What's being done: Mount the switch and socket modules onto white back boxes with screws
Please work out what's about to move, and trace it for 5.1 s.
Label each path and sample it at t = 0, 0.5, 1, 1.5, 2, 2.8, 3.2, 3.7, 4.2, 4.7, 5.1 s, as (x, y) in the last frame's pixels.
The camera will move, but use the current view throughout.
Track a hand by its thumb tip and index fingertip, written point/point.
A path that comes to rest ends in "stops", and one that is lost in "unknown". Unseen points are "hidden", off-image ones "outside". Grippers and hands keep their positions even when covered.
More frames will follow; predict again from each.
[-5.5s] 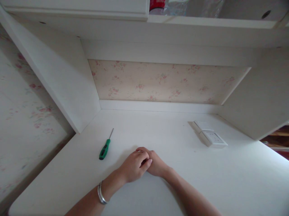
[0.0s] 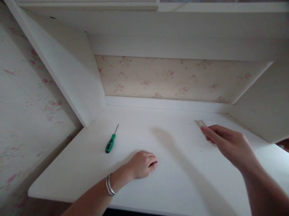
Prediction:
green-handled screwdriver: (112, 140) (112, 140) (112, 140) (112, 140) (112, 140) (112, 140) (112, 140) (116, 143) (146, 137) (182, 123) (184, 129)
white square cover frame: hidden (220, 137) (182, 136) (150, 136) (157, 135) (127, 115) (114, 115) stops
black-rimmed white socket module: hidden (220, 137) (182, 136) (150, 136) (152, 135) (152, 135) (152, 135) (152, 135) (152, 135) (153, 136) (155, 142)
white back box: hidden (218, 140) (180, 140) (149, 140) (152, 139) (152, 139) (152, 139) (152, 139) (153, 139) (153, 139) (156, 145)
left hand: (157, 165)/(157, 166) (158, 164)/(157, 166) (155, 157)/(155, 160) (148, 152)/(147, 138) (149, 143)/(151, 144) (123, 118)/(121, 123) (114, 118)/(112, 124) (123, 140)/(116, 144) (145, 130)/(144, 138) (153, 147)/(145, 129) (153, 152)/(152, 134)
right hand: (204, 129)/(205, 132) (217, 138)/(229, 133) (180, 141)/(186, 131) (148, 142)/(154, 131) (164, 138)/(157, 135) (157, 140)/(148, 144) (146, 151)/(142, 156) (137, 164)/(134, 155) (146, 144)/(144, 137) (183, 125)/(194, 126) (195, 126)/(204, 123)

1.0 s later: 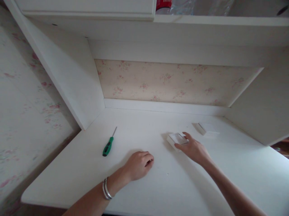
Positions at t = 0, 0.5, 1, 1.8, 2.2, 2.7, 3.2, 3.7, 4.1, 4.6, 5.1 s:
green-handled screwdriver: (110, 143) (110, 143) (110, 143) (110, 143) (110, 143) (114, 146) (143, 139) (178, 125) (181, 131) (182, 138) (167, 129)
white square cover frame: (179, 139) (147, 138) (154, 138) (125, 117) (112, 118) stops
black-rimmed white socket module: (179, 139) (147, 138) (150, 137) (150, 137) (150, 137) (150, 137) (150, 137) (150, 139) (153, 144) (154, 146) (154, 147)
white back box: (177, 143) (146, 142) (149, 141) (149, 141) (149, 141) (149, 141) (150, 141) (150, 142) (153, 148) (154, 150) (154, 150)
left hand: (152, 160)/(153, 163) (146, 155)/(144, 140) (147, 146)/(148, 146) (121, 121)/(119, 125) (113, 120)/(110, 126) (121, 143)/(114, 146) (143, 133)/(142, 141) (150, 150)/(143, 131) (150, 155)/(149, 137) (152, 159)/(151, 139) (152, 159)/(151, 140)
right hand: (177, 143)/(183, 133) (146, 144)/(152, 134) (161, 140)/(154, 137) (155, 142)/(146, 146) (144, 154)/(140, 159) (134, 167)/(131, 157) (144, 147)/(141, 139) (179, 128)/(190, 128) (190, 129)/(200, 126) (189, 131)/(198, 127) (170, 115)/(169, 118)

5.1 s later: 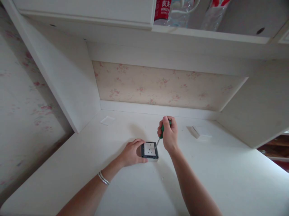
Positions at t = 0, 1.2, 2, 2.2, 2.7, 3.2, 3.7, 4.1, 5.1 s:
green-handled screwdriver: (163, 133) (160, 132) (161, 132) (161, 133) (160, 133) (161, 133) (152, 133) (151, 134) (150, 131)
right hand: (165, 118)/(165, 122) (160, 123)/(160, 119) (159, 122)/(160, 118) (161, 123)/(160, 117) (159, 125)/(158, 120) (160, 122)/(161, 120) (155, 124)/(153, 124) (153, 126)/(151, 125) (149, 123)/(153, 118)

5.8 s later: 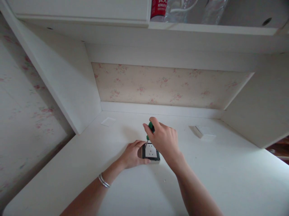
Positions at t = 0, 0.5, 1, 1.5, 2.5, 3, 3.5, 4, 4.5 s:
green-handled screwdriver: (149, 135) (150, 134) (148, 134) (143, 135) (139, 135) (140, 135) (143, 135) (147, 134) (145, 134)
right hand: (146, 126)/(150, 123) (151, 125)/(152, 120) (147, 127)/(149, 123) (142, 130)/(141, 125) (137, 134)/(136, 129) (138, 132)/(139, 131) (139, 129)/(144, 127) (141, 128)/(144, 125) (138, 130)/(144, 128)

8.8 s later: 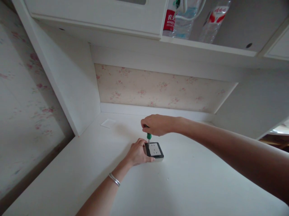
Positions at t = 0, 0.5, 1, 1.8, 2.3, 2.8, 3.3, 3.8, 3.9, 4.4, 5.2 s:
green-handled screwdriver: (149, 135) (148, 135) (149, 135) (151, 134) (150, 134) (150, 133) (160, 118) (168, 147) (164, 148) (164, 152) hidden
black-rimmed white socket module: (154, 150) (155, 150) (155, 150) (155, 150) (154, 150) (155, 148) (148, 142) (146, 139) (146, 140) (149, 141) (152, 143)
left hand: (154, 161)/(149, 144) (155, 161)/(148, 144) (155, 162)/(149, 142) (154, 162)/(150, 143) (154, 162)/(150, 144) (155, 159)/(150, 142) (149, 152)/(143, 136) (147, 148)/(142, 134) (148, 148)/(142, 134) (150, 151)/(144, 135) (151, 149)/(144, 134)
right hand: (146, 132)/(146, 130) (145, 133)/(145, 130) (149, 132)/(144, 128) (148, 127)/(148, 127) (150, 129)/(147, 126) (147, 129)/(146, 126) (165, 114)/(163, 114) (170, 151)/(167, 149) (168, 153)/(165, 152) (161, 136)/(158, 136) (160, 143)/(156, 143)

